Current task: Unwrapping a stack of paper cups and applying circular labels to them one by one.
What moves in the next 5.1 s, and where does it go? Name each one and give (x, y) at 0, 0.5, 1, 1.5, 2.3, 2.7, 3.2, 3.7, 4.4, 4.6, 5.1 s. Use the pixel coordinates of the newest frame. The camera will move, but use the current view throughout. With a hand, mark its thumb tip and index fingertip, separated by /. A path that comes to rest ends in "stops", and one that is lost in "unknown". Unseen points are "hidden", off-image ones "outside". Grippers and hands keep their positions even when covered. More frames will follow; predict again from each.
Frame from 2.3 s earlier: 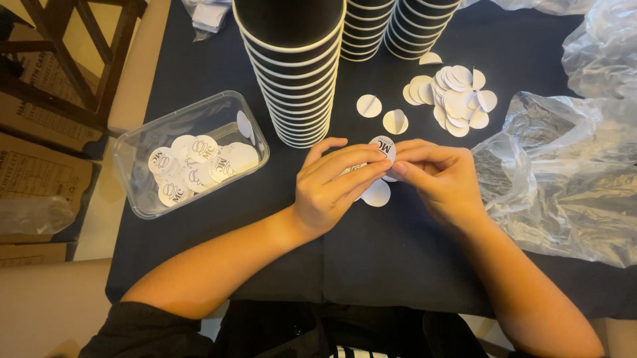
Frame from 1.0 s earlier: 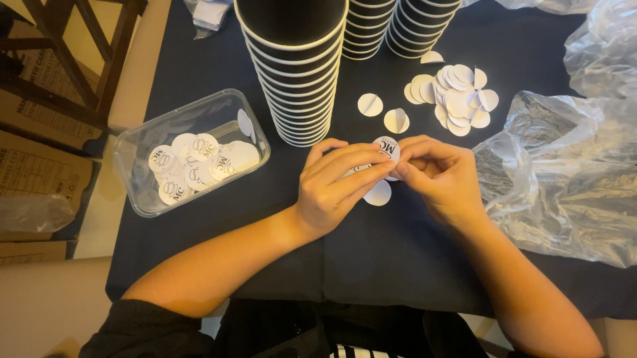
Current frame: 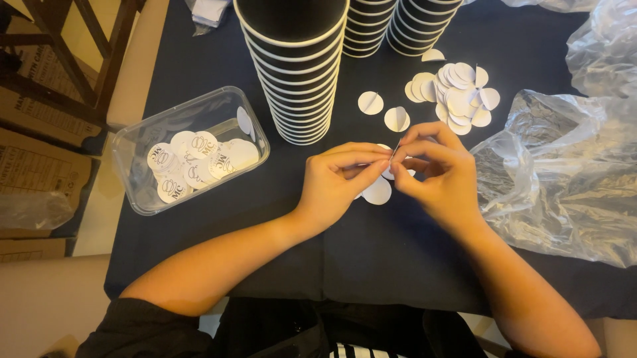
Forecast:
round white MC label: (394, 152) (391, 146) (388, 146) stops

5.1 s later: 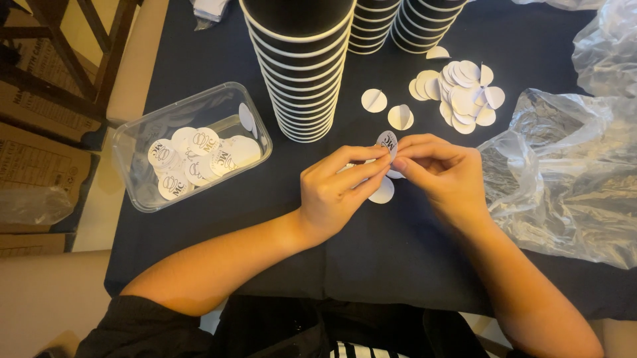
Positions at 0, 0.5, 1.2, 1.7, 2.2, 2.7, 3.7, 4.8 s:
round white MC label: (387, 144) (388, 145) (386, 144) (393, 147) (399, 153) (395, 146) (389, 152) (418, 134)
left hand: (383, 162)/(389, 159) (384, 163)/(390, 161) (384, 162)/(388, 158) (393, 165)/(388, 152) (390, 159)/(390, 156) (380, 149)/(384, 143) (391, 166)/(376, 133) (378, 180)/(377, 170)
right hand: (389, 159)/(392, 155) (389, 161)/(394, 157) (390, 157)/(394, 154) (390, 160)/(395, 157) (377, 179)/(404, 140) (396, 149)/(404, 147) (392, 152)/(396, 138) (425, 129)/(434, 114)

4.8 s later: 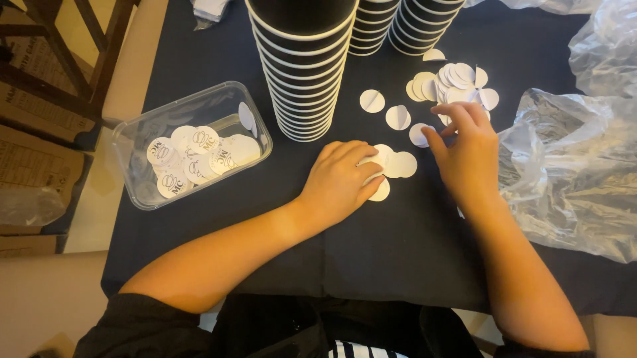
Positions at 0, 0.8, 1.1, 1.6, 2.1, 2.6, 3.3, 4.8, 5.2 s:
round white MC label: (403, 165) (394, 164) (401, 150) (399, 145) (400, 153) (383, 141) (388, 143) stops
left hand: (379, 179)/(378, 170) (365, 159)/(371, 152) (377, 151)/(384, 131) (389, 165)/(389, 153) (387, 170)/(387, 170) (388, 159)/(389, 145) (381, 159)/(390, 153) (383, 163)/(389, 159) (384, 164)/(390, 159)
right hand: (425, 129)/(434, 115) (397, 166)/(400, 157) (410, 142)/(409, 147) (407, 139)/(401, 136) (402, 145)/(406, 144) (395, 151)/(401, 143) (391, 157)/(390, 152) stops

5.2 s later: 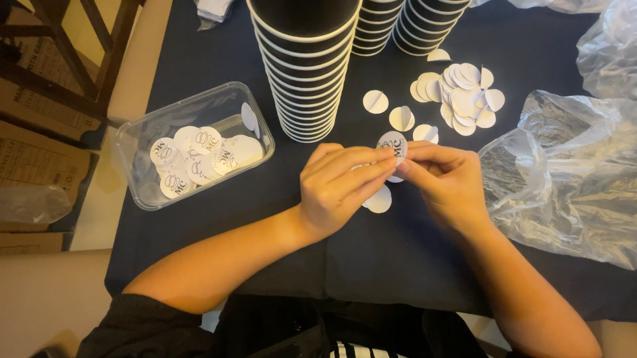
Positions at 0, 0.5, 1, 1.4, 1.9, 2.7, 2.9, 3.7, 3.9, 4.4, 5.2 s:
round white MC label: (392, 147) (392, 145) (392, 146) (392, 147) (391, 146) (390, 146) (390, 146) (393, 155) (396, 160) (391, 165) (395, 156)
left hand: (388, 167)/(394, 161) (388, 163)/(394, 158) (388, 163)/(392, 159) (389, 165)/(393, 162) (388, 164)/(393, 161) (386, 166)/(393, 162) (386, 166)/(392, 162) (392, 168)/(390, 160) (390, 169)/(390, 160) (382, 165)/(383, 157) (377, 159)/(380, 154)
right hand: (394, 161)/(395, 158) (395, 161)/(394, 157) (396, 160)/(394, 158) (397, 161)/(395, 159) (397, 159)/(394, 157) (395, 161)/(395, 156) (395, 162)/(398, 157) (386, 171)/(392, 166) (385, 173)/(390, 169) (391, 164)/(396, 164) (393, 150)/(404, 143)

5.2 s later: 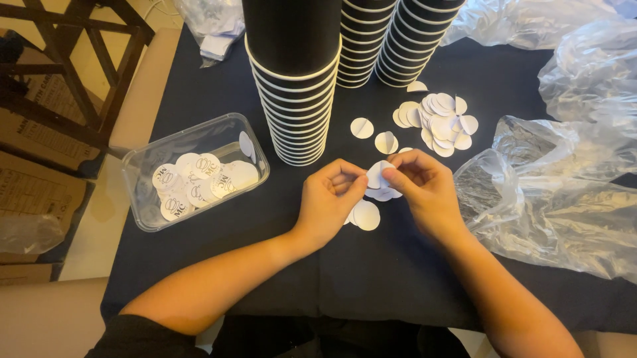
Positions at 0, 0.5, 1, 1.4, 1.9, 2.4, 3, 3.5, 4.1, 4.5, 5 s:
round white MC label: (380, 175) (374, 181) (376, 178) (385, 160) (349, 154) stops
round white MC label: hidden (345, 189) (345, 189) (345, 189) (353, 188) (359, 173) (377, 179) (371, 181) (375, 168) stops
small pile of round white labels: (366, 208) (366, 208) (366, 208) (366, 208) (366, 208) (358, 216) (359, 235) stops
left hand: (366, 179)/(369, 174) (374, 190)/(364, 162) (377, 186)/(363, 146) (371, 176)/(361, 161) (350, 198)/(353, 193) (361, 176)/(357, 161) (374, 180)/(375, 156) (371, 175)/(366, 173) (377, 185)/(376, 180) stops
right hand: (380, 170)/(390, 164) (369, 179)/(372, 171) (378, 168)/(378, 166) (397, 158)/(399, 153) (370, 166)/(364, 152) (382, 215)/(362, 200) (382, 178)/(381, 169) (383, 175)/(380, 172) (386, 176)/(388, 165) (383, 180)/(380, 176) (384, 180)/(382, 177)

